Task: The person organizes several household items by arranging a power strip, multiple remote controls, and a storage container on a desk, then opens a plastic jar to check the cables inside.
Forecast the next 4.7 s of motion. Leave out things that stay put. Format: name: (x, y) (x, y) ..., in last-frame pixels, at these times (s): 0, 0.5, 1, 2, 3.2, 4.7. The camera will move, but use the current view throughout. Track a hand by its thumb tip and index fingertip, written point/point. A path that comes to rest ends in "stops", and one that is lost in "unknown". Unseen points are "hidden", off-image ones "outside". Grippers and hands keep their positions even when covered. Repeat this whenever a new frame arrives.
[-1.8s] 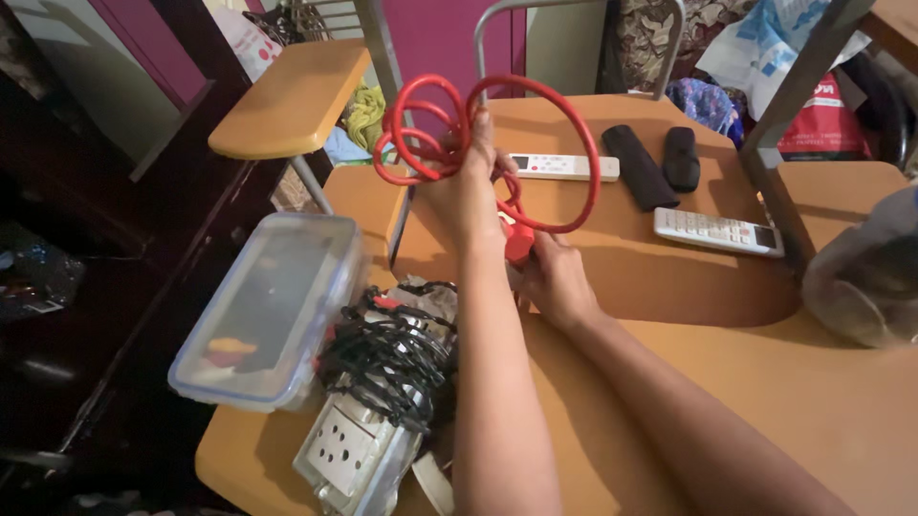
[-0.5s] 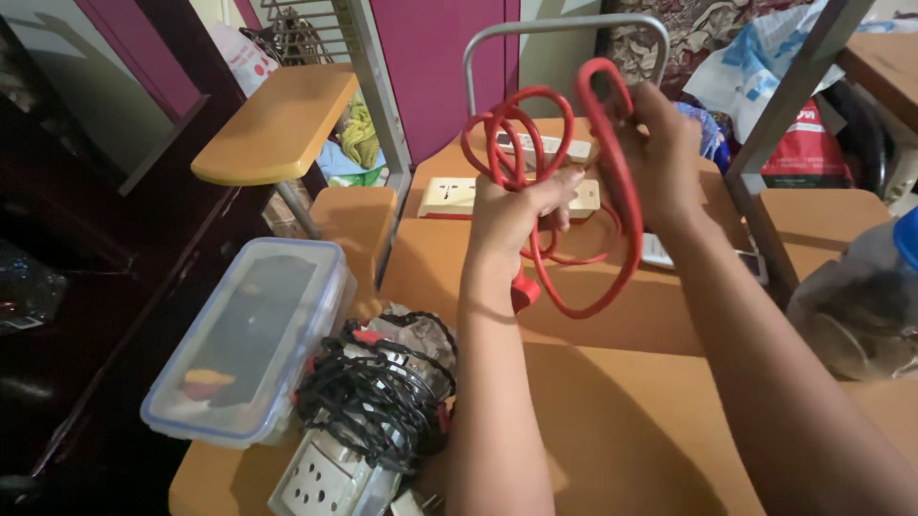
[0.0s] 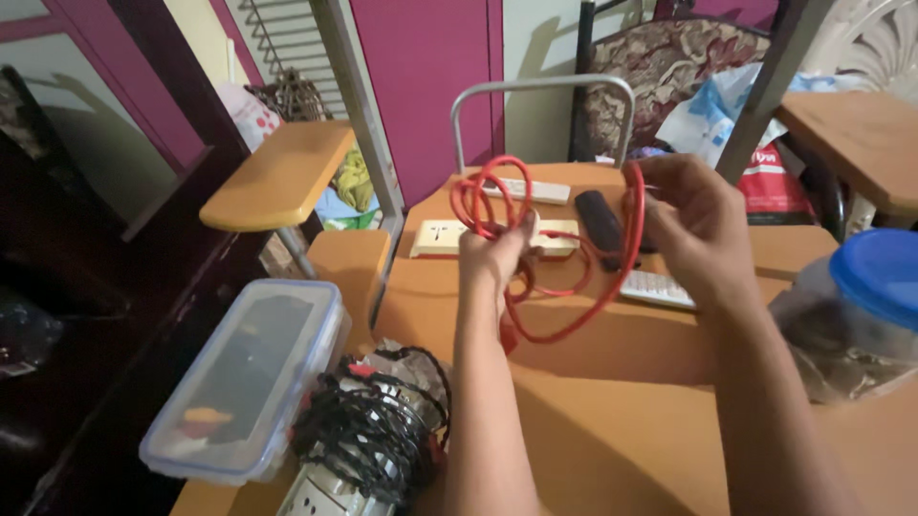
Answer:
red power cord with plug: (502, 222) (505, 221) (599, 244) (506, 222) (608, 255) (493, 208)
left hand: (530, 219)/(527, 227) (538, 206)/(528, 230) (624, 271)/(631, 264) (533, 227)/(533, 215) (637, 297)/(645, 243) (537, 189)/(532, 202)
right hand: (643, 205)/(639, 178) (657, 234)/(632, 204) (632, 242)/(616, 182) (731, 231)/(722, 232) (679, 199)/(692, 186) (544, 293)/(534, 279)

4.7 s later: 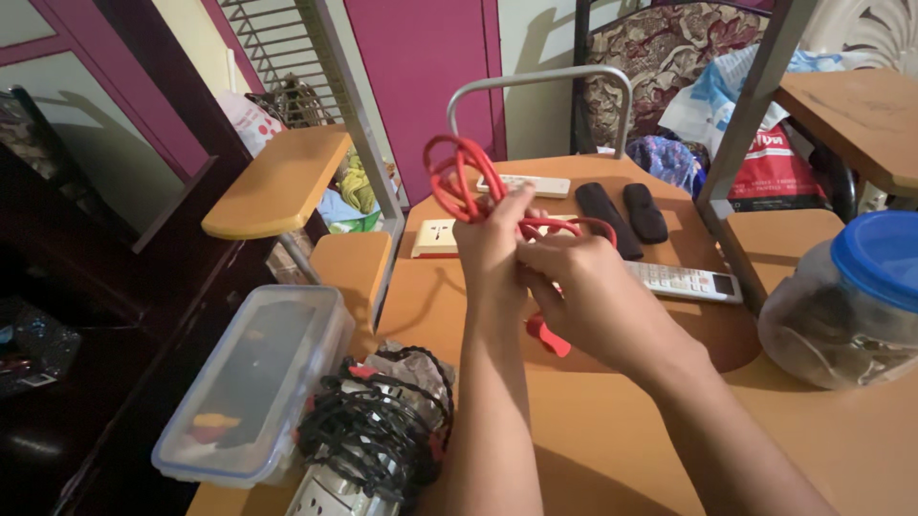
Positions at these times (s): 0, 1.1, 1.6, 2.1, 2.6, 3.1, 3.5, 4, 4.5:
red power cord with plug: (480, 201) (494, 230) (591, 247) (620, 255) (543, 218) (516, 221) (537, 217) (457, 229) (444, 252)
left hand: (525, 180)/(521, 192) (548, 234)/(533, 232) (629, 298)/(621, 245) (654, 317)/(648, 304) (587, 226)/(567, 228) (564, 222)/(536, 226) (589, 250)/(567, 206) (493, 214)/(487, 220) (445, 220)/(445, 232)
right hand: (534, 284)/(524, 270) (594, 229)/(602, 223) (603, 214)/(606, 182) (639, 174)/(649, 160) (630, 178)/(626, 162) (591, 199)/(587, 199) (568, 192)/(569, 194) (594, 215)/(590, 212) (510, 315)/(506, 312)

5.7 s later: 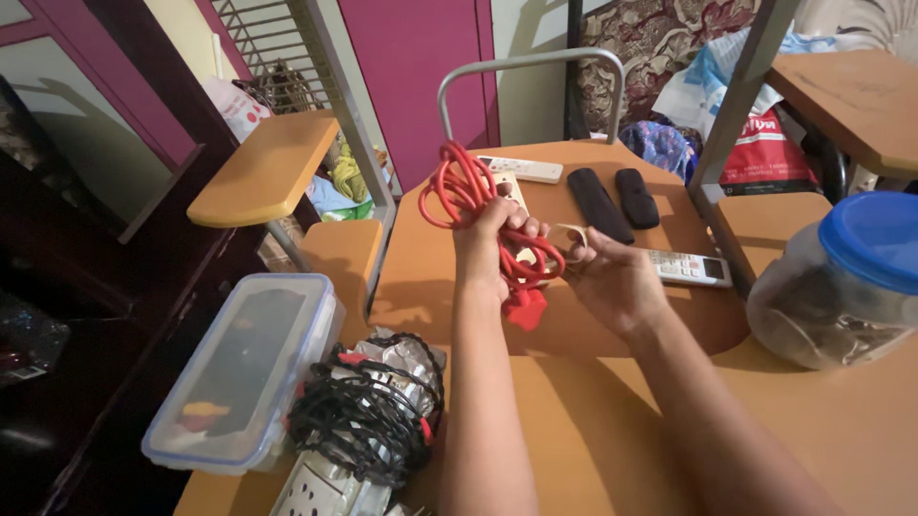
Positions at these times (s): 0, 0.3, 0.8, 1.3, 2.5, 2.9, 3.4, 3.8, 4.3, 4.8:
red power cord with plug: (485, 215) (501, 213) (518, 223) (491, 222) (528, 213) (523, 210) (526, 198) (540, 221) (604, 199) (606, 341)
beige tie strap: (569, 236) (576, 220) (563, 226) (542, 224) (634, 197) (625, 207) (575, 241) (558, 263) (581, 282) (601, 298)
left hand: (509, 201)/(509, 190) (531, 214)/(530, 201) (543, 227)/(544, 206) (519, 216)/(527, 206) (568, 215)/(574, 221) (555, 195)/(559, 212) (571, 184)/(551, 183) (566, 206)/(569, 209) (617, 251)/(608, 230) (640, 296)/(645, 304)
right hand: (591, 231)/(575, 230) (577, 237)/(564, 223) (575, 224)/(596, 203) (568, 254)/(560, 234) (660, 190)/(672, 166) (688, 177)/(691, 166) (564, 272)/(573, 273) (538, 325)/(535, 305) (555, 290)/(523, 263) (590, 265)/(591, 243)

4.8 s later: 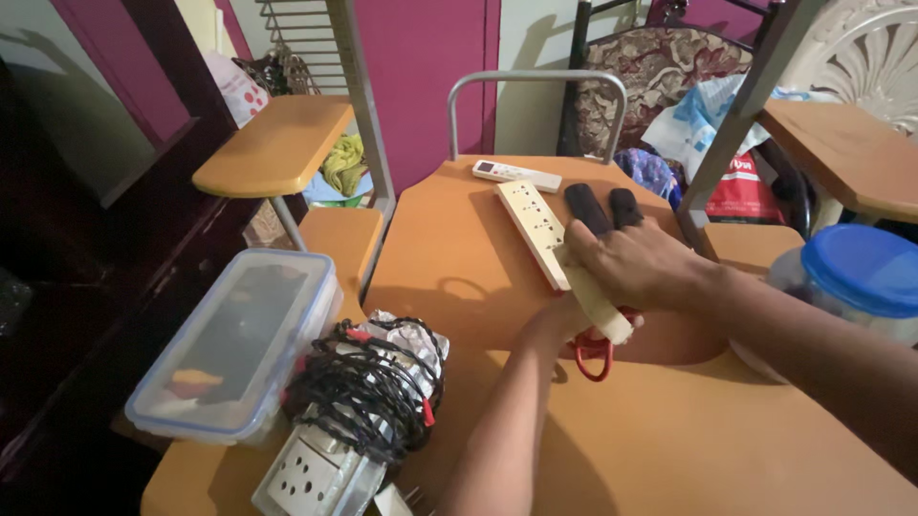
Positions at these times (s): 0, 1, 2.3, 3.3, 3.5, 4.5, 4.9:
red power cord with plug: (595, 344) (654, 337) (671, 329) (545, 277) (550, 276) (564, 280) (576, 277)
beige tie strap: (595, 301) (632, 325) (632, 319) (555, 291) (554, 294) (560, 305) (570, 305)
left hand: (631, 302)/(634, 310) (652, 356)/(620, 300) (628, 349)/(619, 259) (573, 298)/(561, 276) (576, 298)/(561, 281) (591, 304)/(566, 285) (606, 333)/(572, 284)
right hand: (590, 267)/(592, 246) (602, 264)/(599, 231) (621, 276)/(629, 277) (595, 278)/(584, 275) (604, 278)/(598, 275) (593, 306)/(602, 309) (589, 304)/(600, 303)

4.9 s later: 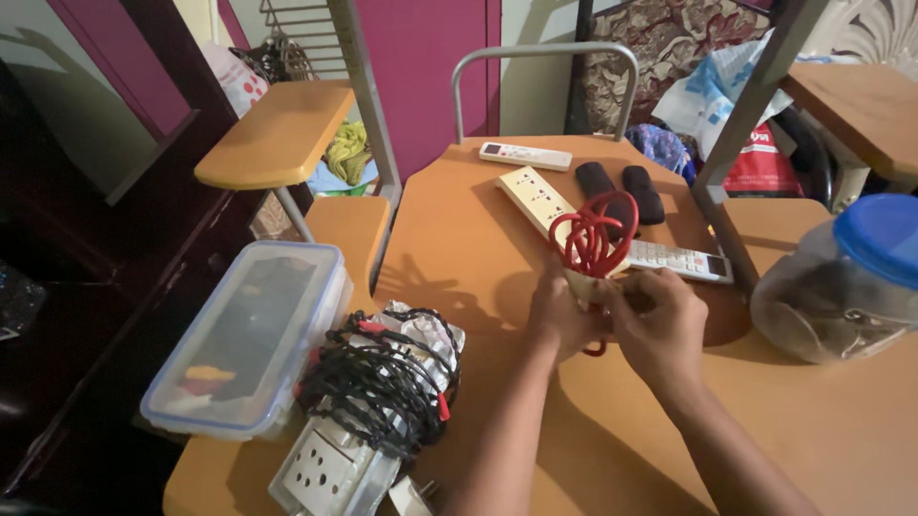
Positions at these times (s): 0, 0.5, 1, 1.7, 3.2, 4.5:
red power cord with plug: (591, 258) (582, 255) (578, 245) (568, 238) (586, 273) (560, 262)
beige tie strap: (585, 287) (582, 283) (581, 282) (577, 274) (620, 284) (597, 276)
left hand: (623, 315)/(587, 265) (599, 270)/(594, 264) (597, 269)/(589, 258) (579, 259)/(591, 254) (594, 275)/(601, 261) (581, 266)/(604, 262)
right hand: (606, 285)/(617, 284) (620, 277)/(628, 274) (609, 279)/(618, 282) (581, 313)/(590, 273) (652, 270)/(646, 280) (600, 292)/(599, 279)

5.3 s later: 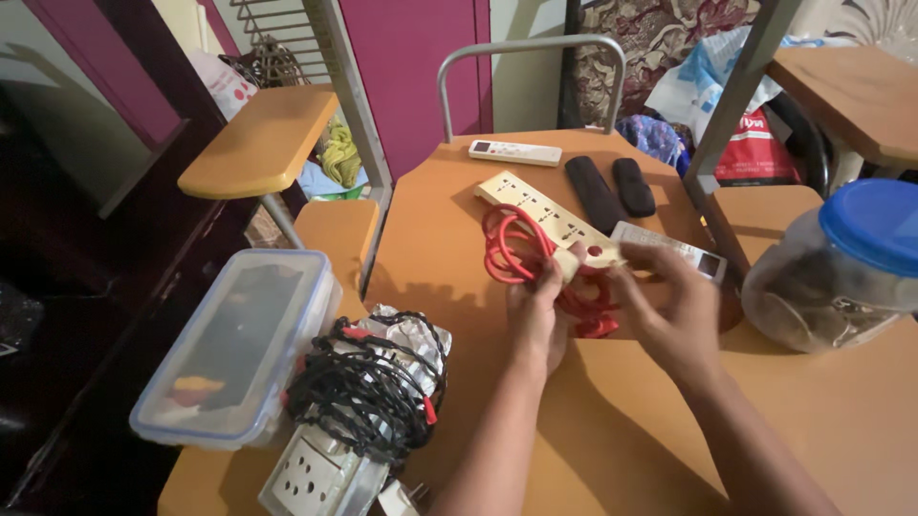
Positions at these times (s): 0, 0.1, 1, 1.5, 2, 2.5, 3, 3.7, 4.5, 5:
red power cord with plug: (548, 262) (559, 258) (601, 257) (593, 260) (582, 262) (549, 250) (546, 254) (524, 216) (409, 239) (374, 247)
cream power strip: (549, 221) (549, 221) (549, 221) (549, 221) (549, 221) (549, 221) (549, 221) (557, 209) (450, 231) (434, 244)
beige tie strap: (567, 264) (586, 265) (597, 290) (602, 282) (605, 280) hidden hidden hidden hidden (372, 237)
left hand: (560, 260)/(568, 243) (572, 261)/(581, 246) (624, 282)/(621, 267) (605, 284)/(598, 275) (600, 279)/(597, 266) (601, 251)/(585, 253) (578, 260)/(563, 266) (536, 216)/(515, 215) (411, 220)/(402, 218) (502, 184)/(491, 177)
right hand: (621, 279)/(623, 249) (590, 286)/(594, 256) (629, 270)/(615, 262) (620, 286)/(602, 267) (610, 285)/(595, 267) (594, 289)/(582, 275) (579, 297)/(574, 270) (555, 251)/(601, 229) (428, 281)/(478, 266) (477, 276)/(487, 264)

